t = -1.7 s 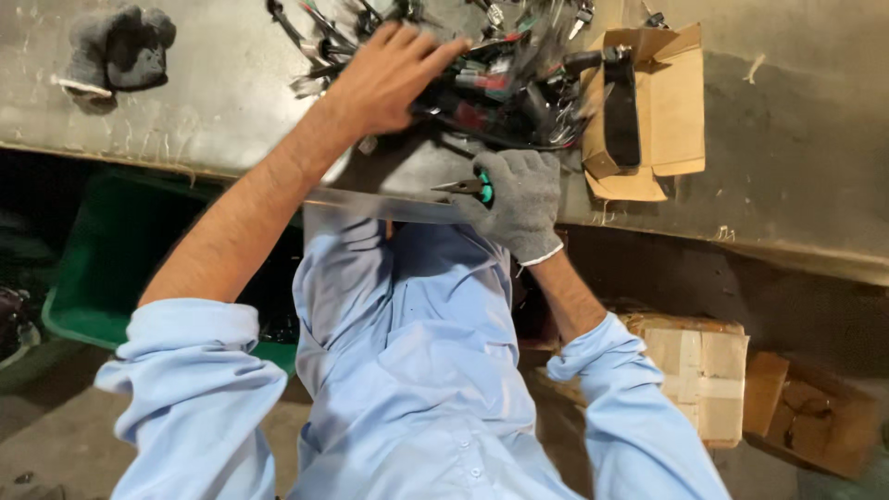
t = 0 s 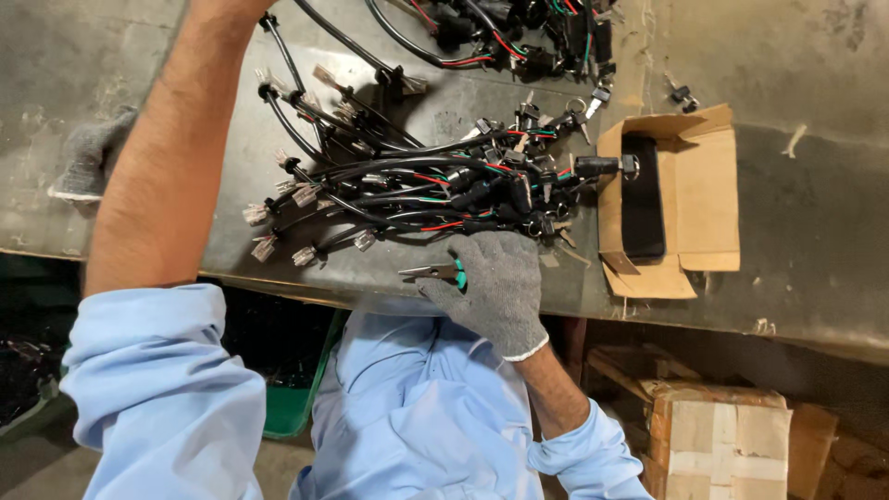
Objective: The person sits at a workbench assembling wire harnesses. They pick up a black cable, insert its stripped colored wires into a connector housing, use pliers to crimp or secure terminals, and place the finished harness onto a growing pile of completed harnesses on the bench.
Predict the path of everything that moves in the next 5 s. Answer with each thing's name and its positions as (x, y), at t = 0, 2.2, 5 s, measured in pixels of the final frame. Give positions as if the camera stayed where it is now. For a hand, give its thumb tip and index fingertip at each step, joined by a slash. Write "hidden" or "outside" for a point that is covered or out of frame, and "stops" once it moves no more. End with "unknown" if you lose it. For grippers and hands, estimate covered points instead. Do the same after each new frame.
pile of black wire harnesses: (424, 181) (440, 176) (411, 215)
right hand: (424, 285)/(449, 250) (420, 277)/(449, 241) (448, 264)/(473, 244)

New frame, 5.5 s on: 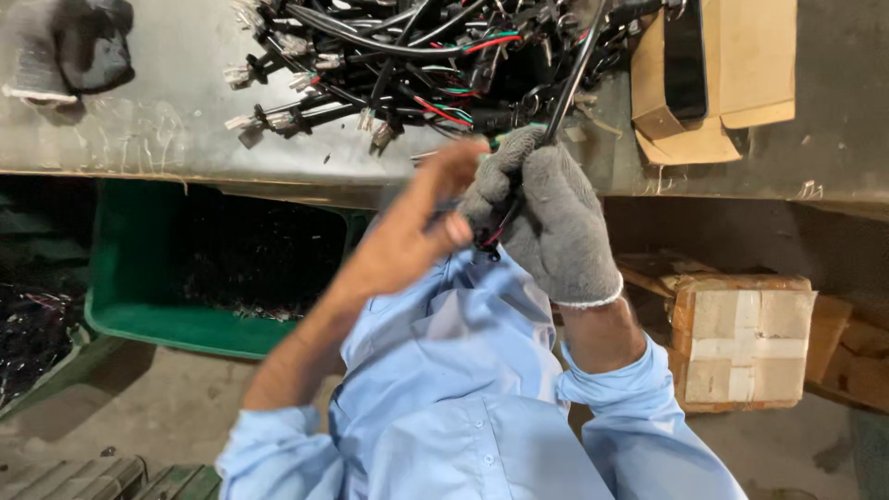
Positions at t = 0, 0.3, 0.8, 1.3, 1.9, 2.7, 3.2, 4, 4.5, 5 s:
green-handled needle-nose pliers: (482, 152) (484, 153) (484, 153) (484, 153) (484, 153) (494, 172) (519, 224) (751, 181) (793, 135) (535, 245)
black cable harness with switch: (563, 108) (593, 157) (611, 206) (585, 221) (544, 211) (484, 155) (519, 189) (482, 178) (489, 172) (530, 197)
left hand: (480, 222)/(484, 135) (476, 252)/(471, 232) (460, 260)/(462, 227) (460, 257)/(457, 231) (466, 262)/(466, 243) (425, 227)/(414, 196) (438, 272)/(436, 239) (420, 248)/(404, 222) (422, 240)/(406, 216) (457, 270)/(441, 234)
right hand: (540, 153)/(507, 154) (514, 209)/(504, 203) (484, 254)/(486, 229) (470, 256)/(478, 229) (470, 252)/(477, 236) (496, 196)/(507, 152) (472, 221)/(472, 221) (716, 161)/(742, 150) (765, 134)/(771, 121) (511, 246)/(505, 237)

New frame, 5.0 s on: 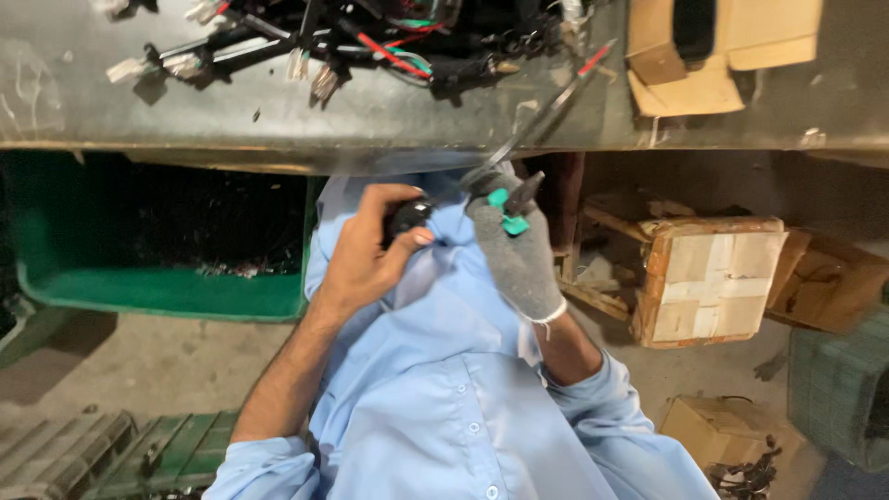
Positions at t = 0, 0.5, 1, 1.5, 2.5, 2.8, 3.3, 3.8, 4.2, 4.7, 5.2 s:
green-handled needle-nose pliers: (511, 208) (480, 207) (464, 217) (461, 229) (456, 213) (462, 217) (473, 104) stops
black cable harness with switch: (506, 149) (500, 154) (512, 173) (489, 135) (501, 136) (484, 144) hidden hidden hidden hidden hidden
black cable harness with switch: hidden hidden hidden hidden hidden hidden hidden outside (517, 86) (524, 153) (417, 223)
left hand: (427, 232)/(407, 193) (435, 243)/(418, 206) (434, 249)/(421, 220) (428, 224)/(402, 193) (415, 215)/(412, 199) (423, 238)/(395, 200) (250, 184)/(180, 175) (419, 2)/outside (470, 231)/(439, 134) (458, 226)/(460, 199) (386, 216)/(358, 193)
right hand: (485, 206)/(478, 194) (457, 213)/(457, 193) (454, 215)/(453, 196) (447, 241)/(458, 217) (441, 226)/(449, 200) (440, 233)/(450, 203) (458, 139)/(487, 84) (624, 115)/(649, 55) (534, 104)/(489, 136) (518, 205)/(487, 201) (447, 235)/(437, 217)

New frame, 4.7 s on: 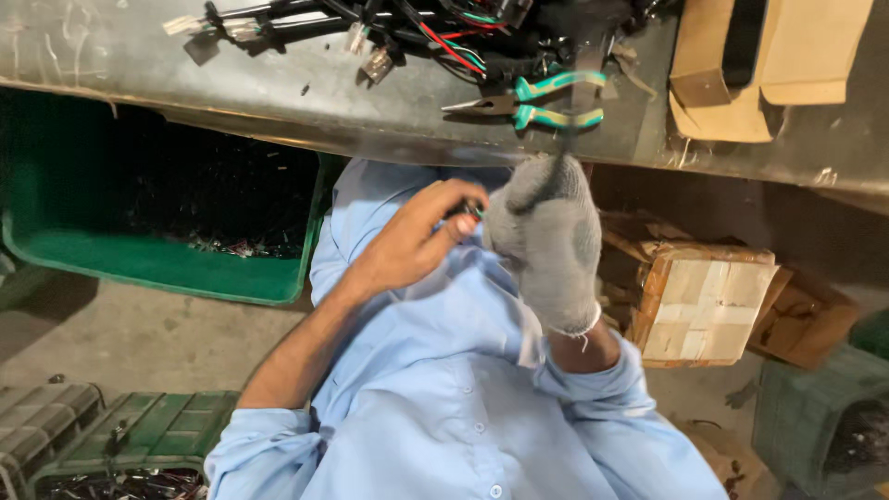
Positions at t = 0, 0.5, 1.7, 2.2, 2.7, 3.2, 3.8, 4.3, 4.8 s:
black cable harness with switch: (558, 160) (446, 216) (496, 142) (575, 149) (614, 165) (588, 156) (401, 224) (525, 169) (544, 199)
left hand: (480, 225)/(483, 199) (424, 205)/(394, 180) (424, 229)/(375, 112) (454, 237)/(462, 210) (450, 240)/(461, 208) (444, 219)/(459, 202) (240, 131)/(303, 152) (445, 240)/(430, 200) (454, 243)/(445, 222)
right hand: (556, 208)/(520, 202) (470, 232)/(462, 214) (527, 162)/(480, 175) (611, 144)/(561, 203) (658, 167)/(594, 219) (578, 170)/(546, 215) (406, 242)/(413, 251) (484, 193)/(476, 180) (454, 233)/(444, 191)

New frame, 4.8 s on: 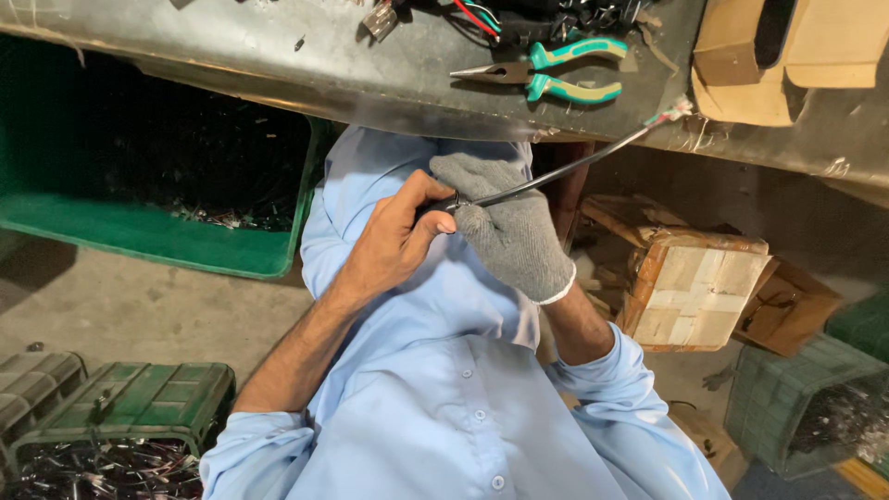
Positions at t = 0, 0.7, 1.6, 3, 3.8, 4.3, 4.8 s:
green-handled needle-nose pliers: (535, 72) (535, 72) (535, 72) (470, 194) (473, 205) (466, 200) (457, 187)
black cable harness with switch: (549, 178) (575, 175) (587, 174) (542, 124) (532, 109) (532, 121) (523, 129)
left hand: (453, 220)/(444, 198) (440, 219)/(448, 200) (459, 224)/(460, 192) (452, 205)/(436, 161) (452, 197)/(430, 155) (440, 181)/(426, 141) (446, 178)/(425, 134)
right hand: (454, 211)/(445, 165) (454, 228)/(461, 210) (460, 217)/(477, 194) (452, 202)/(457, 178) (456, 217)/(471, 194) (440, 206)/(462, 195) (428, 191)/(448, 176)

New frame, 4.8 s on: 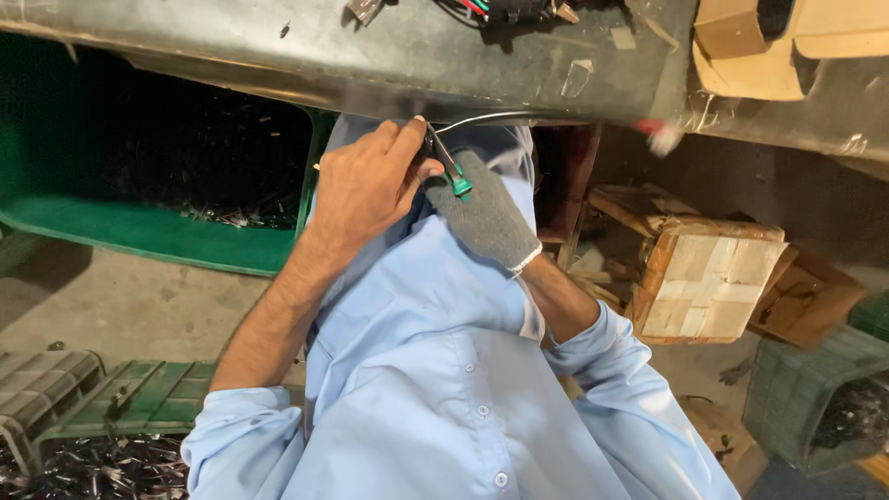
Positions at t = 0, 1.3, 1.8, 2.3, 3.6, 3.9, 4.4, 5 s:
green-handled needle-nose pliers: (456, 178) (524, 69) (530, 48) stops
black cable harness with switch: hidden hidden hidden hidden (541, 94) (561, 125) (574, 141) (550, 127)
left hand: (444, 168)/(421, 123) (256, 119)/(182, 93) unknown
right hand: (427, 183)/(447, 167) (478, 105)/(529, 26) (539, 64)/(579, 17) (594, 82)/outside (479, 160)/(466, 146) (447, 191)/(449, 159) (441, 194)/(455, 172) (452, 191)/(464, 172)

